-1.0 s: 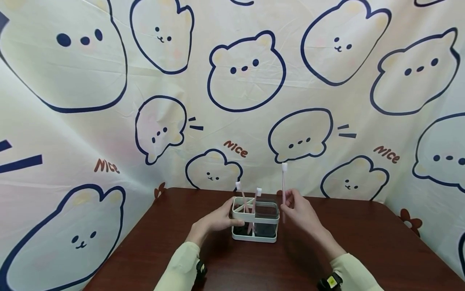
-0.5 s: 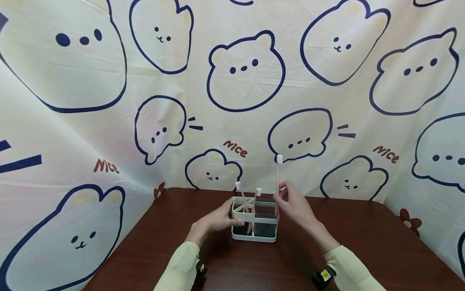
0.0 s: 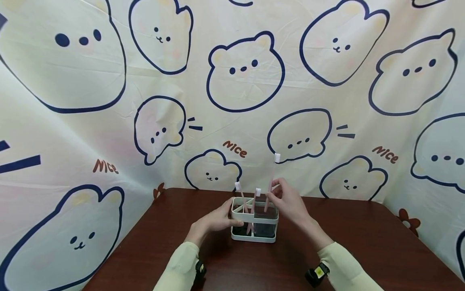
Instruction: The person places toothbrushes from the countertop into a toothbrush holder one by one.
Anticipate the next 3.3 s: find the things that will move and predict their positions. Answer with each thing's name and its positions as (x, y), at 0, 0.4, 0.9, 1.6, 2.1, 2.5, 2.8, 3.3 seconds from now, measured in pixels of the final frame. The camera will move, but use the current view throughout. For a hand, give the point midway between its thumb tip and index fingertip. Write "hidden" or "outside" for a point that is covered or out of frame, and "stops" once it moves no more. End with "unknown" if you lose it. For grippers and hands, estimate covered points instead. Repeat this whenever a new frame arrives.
pink toothbrush: (272, 183) (266, 183) (260, 184) (253, 193) (253, 200) (253, 206) stops
right hand: (263, 190) (257, 190) (251, 192) (247, 199) (247, 206) (248, 208) (250, 206) (258, 205)

